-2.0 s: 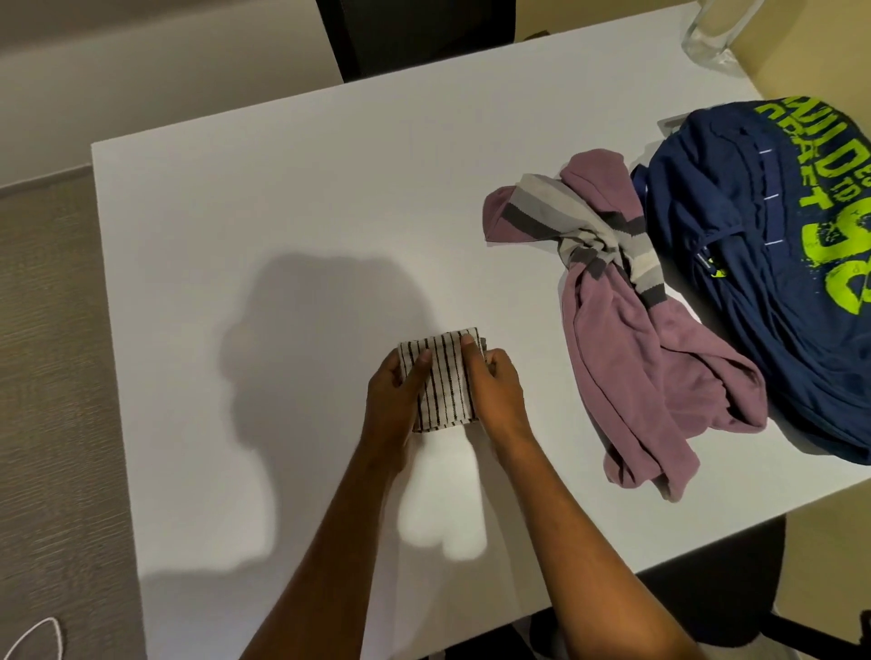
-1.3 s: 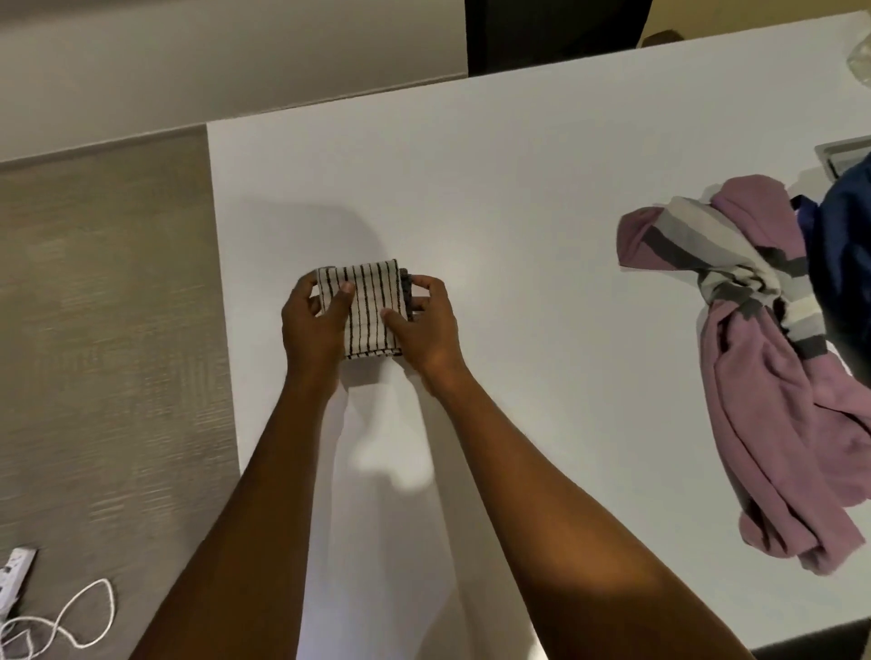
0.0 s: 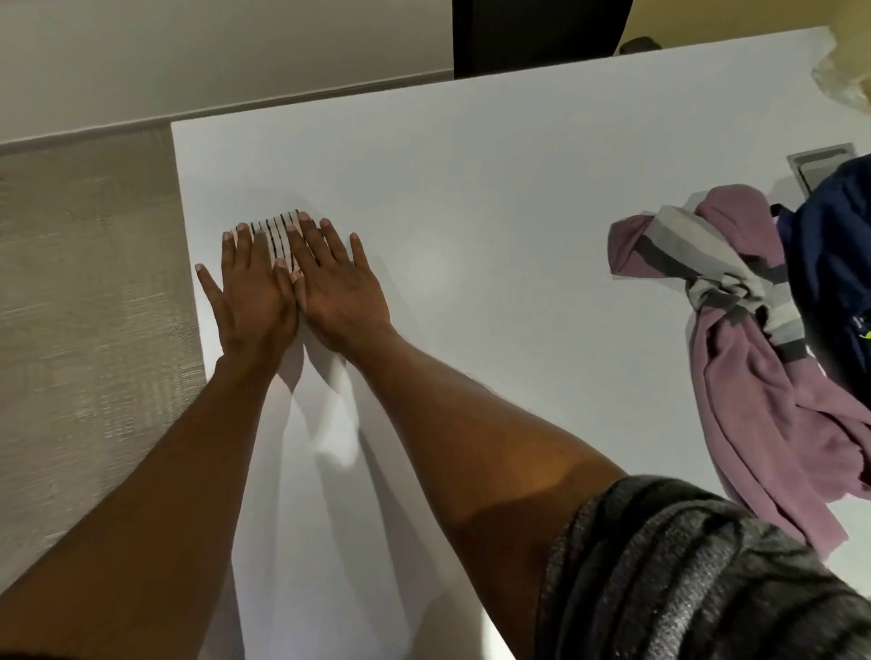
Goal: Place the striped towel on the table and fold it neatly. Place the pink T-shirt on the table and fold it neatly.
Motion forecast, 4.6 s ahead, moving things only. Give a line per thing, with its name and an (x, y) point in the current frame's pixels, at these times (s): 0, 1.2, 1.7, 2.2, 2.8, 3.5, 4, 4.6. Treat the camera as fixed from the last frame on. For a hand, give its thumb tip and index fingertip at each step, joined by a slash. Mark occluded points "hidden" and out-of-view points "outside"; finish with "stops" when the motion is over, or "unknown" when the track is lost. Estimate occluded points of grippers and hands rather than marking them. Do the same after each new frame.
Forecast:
pink T-shirt with gray stripes: (751, 361) (734, 363) (698, 390) (622, 433) (595, 423) (597, 422) (557, 432) (536, 428)
left hand: (274, 266)/(252, 234) (731, 405)/(699, 360) (707, 380)/(646, 351) (548, 343)/(541, 350) (595, 435)/(594, 390) (550, 341)/(553, 331) (438, 362)/(436, 350) (527, 385)/(521, 349)
right hand: (303, 274)/(304, 234) (729, 464)/(770, 437) (664, 478)/(668, 455) (549, 526)/(536, 498) (675, 401)/(681, 362) (749, 389)/(760, 353) (750, 385)/(744, 352) (609, 417)/(622, 373)

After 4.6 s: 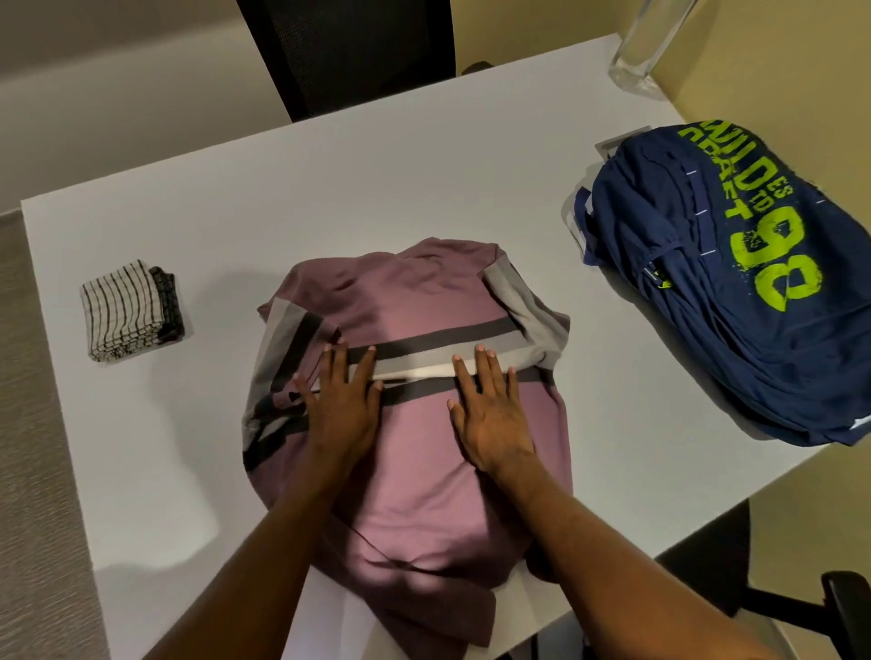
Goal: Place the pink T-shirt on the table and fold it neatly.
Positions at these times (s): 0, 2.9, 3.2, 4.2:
pink T-shirt with gray stripes: (412, 422) (425, 364) (425, 382) (427, 362)
left hand: (375, 381)/(369, 351) (331, 598)/(331, 592) (327, 371)/(326, 392) (373, 242)/(376, 239)
right hand: (455, 397)/(464, 356) (598, 456)/(595, 442) (533, 390)/(529, 383) (450, 202)/(438, 200)

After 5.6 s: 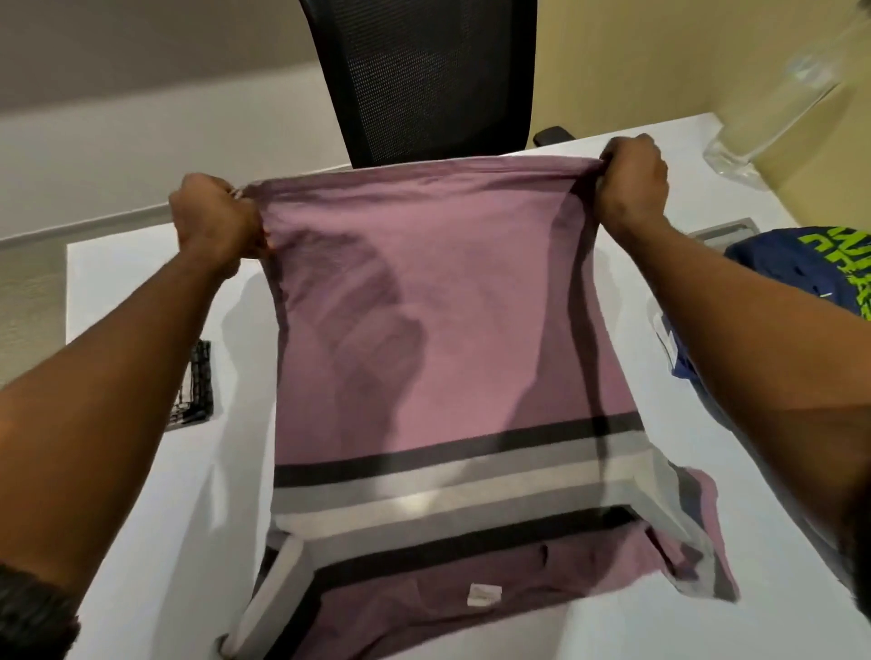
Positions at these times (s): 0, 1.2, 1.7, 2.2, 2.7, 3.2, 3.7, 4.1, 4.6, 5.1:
pink T-shirt with gray stripes: (446, 401) (454, 429) (460, 453) (464, 465) (458, 470) (449, 470) (446, 463) (445, 457) (440, 458) (434, 438)
left hand: (258, 217)/(251, 221) (452, 622)/(422, 567) outside outside (247, 628)/(244, 642) (211, 607)/(234, 607) (211, 558)/(212, 552) (196, 554)/(184, 557) (289, 589)/(260, 534) (521, 655)/(508, 583)
right hand: (624, 167)/(613, 167) (517, 577)/(534, 548) outside outside/(557, 652) outside outside outside outside (476, 584)/(492, 530) (687, 504)/(703, 480)

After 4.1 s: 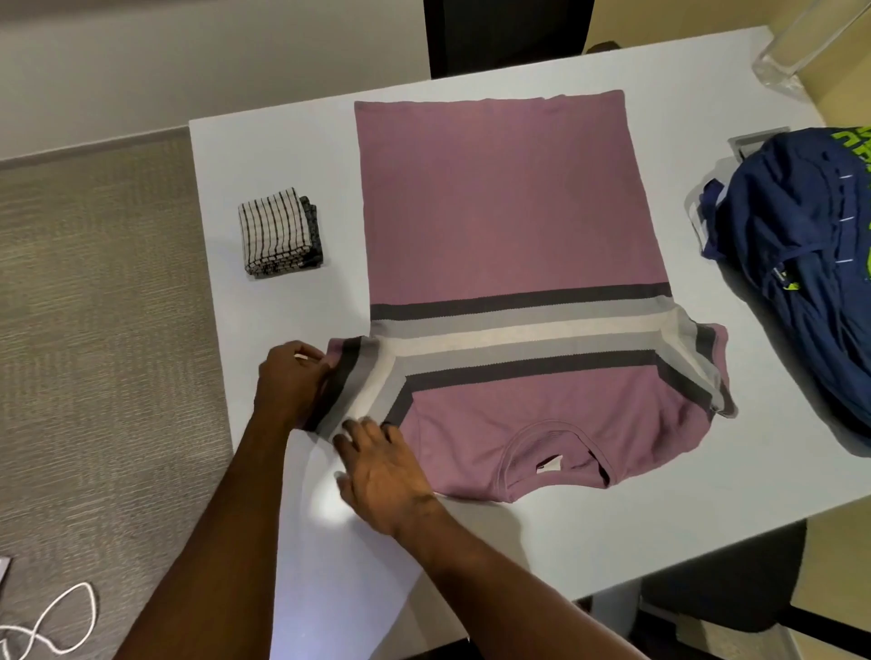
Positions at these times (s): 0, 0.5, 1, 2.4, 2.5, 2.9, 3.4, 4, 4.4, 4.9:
pink T-shirt with gray stripes: (517, 293) (514, 292) (498, 297) (515, 298) (514, 298) (517, 298) (515, 298) (507, 296) (510, 294) (514, 297)
left hand: (325, 354)/(313, 359) (396, 382)/(371, 345) (570, 428)/(562, 384) (696, 447)/(685, 425) (683, 471)/(670, 448) (704, 521)/(702, 460) (628, 431)/(631, 416) (620, 341)/(590, 341) (614, 327)/(619, 310) (543, 360)/(537, 322)
right hand: (341, 474)/(340, 437) (541, 376)/(551, 347) (703, 350)/(718, 335) (735, 361)/(742, 365) (738, 361)/(749, 365) (726, 367)/(736, 372) (732, 366)/(741, 366) (604, 401)/(597, 389) (613, 389)/(615, 368) (563, 398)/(592, 365)

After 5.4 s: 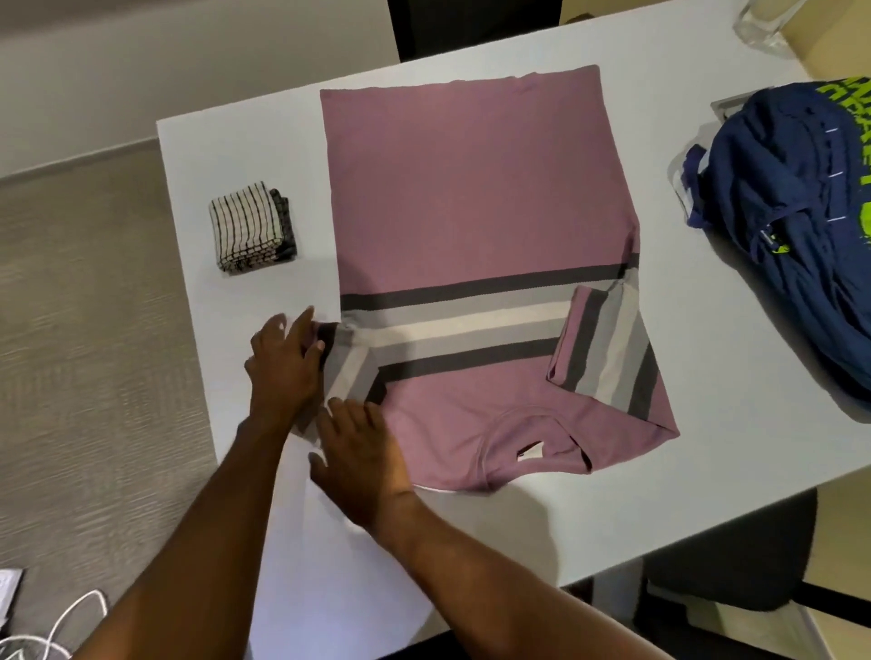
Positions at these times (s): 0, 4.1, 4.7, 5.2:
pink T-shirt with gray stripes: (483, 279) (527, 264) (529, 268) (505, 308)
left hand: (320, 342)/(308, 315) (465, 84)/(467, 69) (493, 160)/(472, 134) (471, 199)/(445, 172)
right hand: (312, 461)/(327, 424) (519, 444)/(535, 424) (470, 381)/(480, 348) (461, 427)/(470, 393)

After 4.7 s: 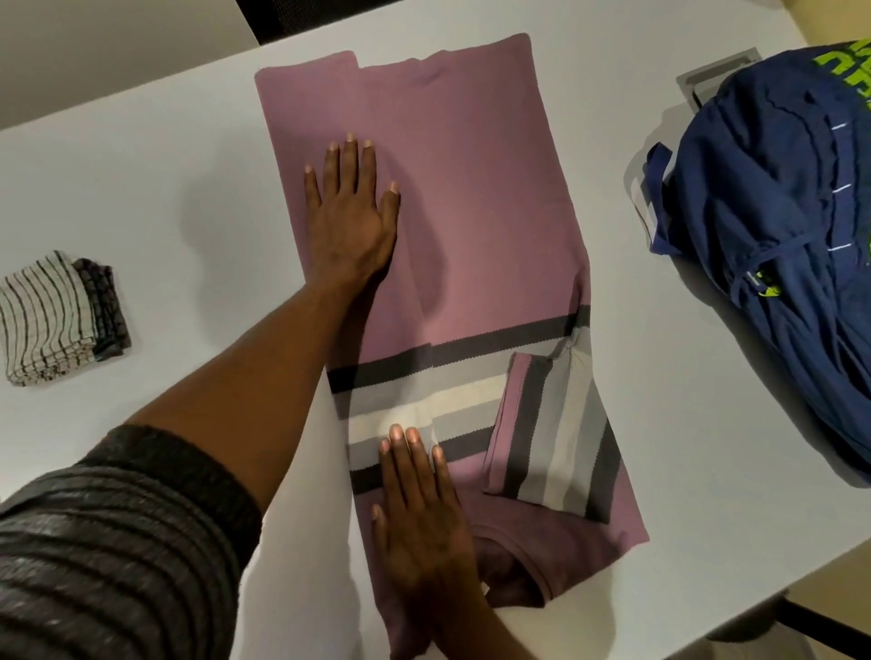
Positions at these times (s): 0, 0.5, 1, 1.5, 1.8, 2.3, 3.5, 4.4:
pink T-shirt with gray stripes: (449, 336) (420, 394) (436, 413) (442, 391) (438, 397) (434, 405) (388, 408) (380, 408)
left hand: (391, 187)/(361, 148) (362, 248)/(327, 208) (495, 226)/(463, 179) (515, 160)/(487, 125) (493, 115)/(472, 64) (488, 92)/(458, 97) (299, 145)/(298, 139) (395, 205)/(359, 163)
right hand: (378, 505)/(391, 452) (367, 576)/(381, 516) (532, 544)/(565, 493) (578, 543)/(607, 509) (579, 545)/(598, 534) (589, 592)/(594, 580) (476, 637)/(474, 643) (432, 553)/(441, 494)

